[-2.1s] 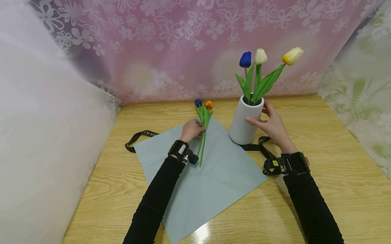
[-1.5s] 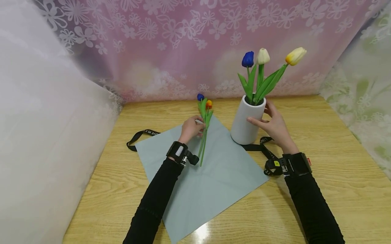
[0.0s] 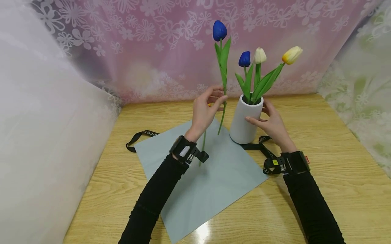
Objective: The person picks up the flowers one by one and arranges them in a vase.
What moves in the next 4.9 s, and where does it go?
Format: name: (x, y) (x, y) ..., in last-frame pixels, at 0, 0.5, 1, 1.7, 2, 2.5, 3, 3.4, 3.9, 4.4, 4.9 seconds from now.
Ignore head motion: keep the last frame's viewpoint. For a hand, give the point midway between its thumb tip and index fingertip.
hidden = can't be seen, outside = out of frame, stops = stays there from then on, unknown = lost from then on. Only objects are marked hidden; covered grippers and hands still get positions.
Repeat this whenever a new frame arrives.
blue tulip: (224, 83) (235, 49) (246, 37) (261, 75) (266, 83) (264, 90) (262, 93) (260, 96) stops
left hand: (228, 93) (239, 66) (254, 53) (265, 89) (264, 97) (264, 97) (259, 94) (242, 85) (220, 94) (210, 114) (207, 126)

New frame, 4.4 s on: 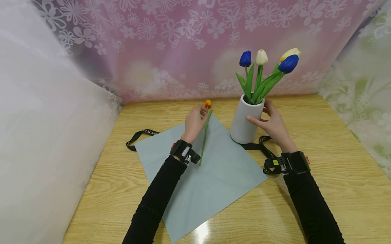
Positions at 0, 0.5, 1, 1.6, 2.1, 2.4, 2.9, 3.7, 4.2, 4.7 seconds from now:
orange-yellow tulip: (206, 129) (206, 129) (205, 125) (206, 124) (211, 118) (215, 113) (217, 106) (222, 91) (224, 65) (229, 42)
left hand: (211, 113) (208, 126) (208, 133) (208, 129) (213, 123) (215, 119) (217, 114) (223, 100) (227, 74) (234, 51)

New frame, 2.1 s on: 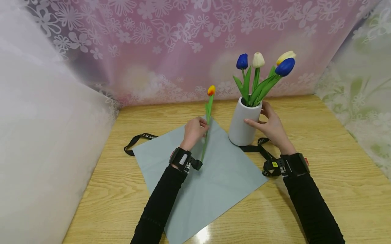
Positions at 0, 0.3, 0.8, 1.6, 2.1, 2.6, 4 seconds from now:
orange-yellow tulip: (208, 124) (211, 119) (212, 112) (217, 97) (220, 71) (224, 47) hidden
left hand: (211, 125) (213, 122) (215, 116) (220, 102) (224, 77) (230, 54) unknown

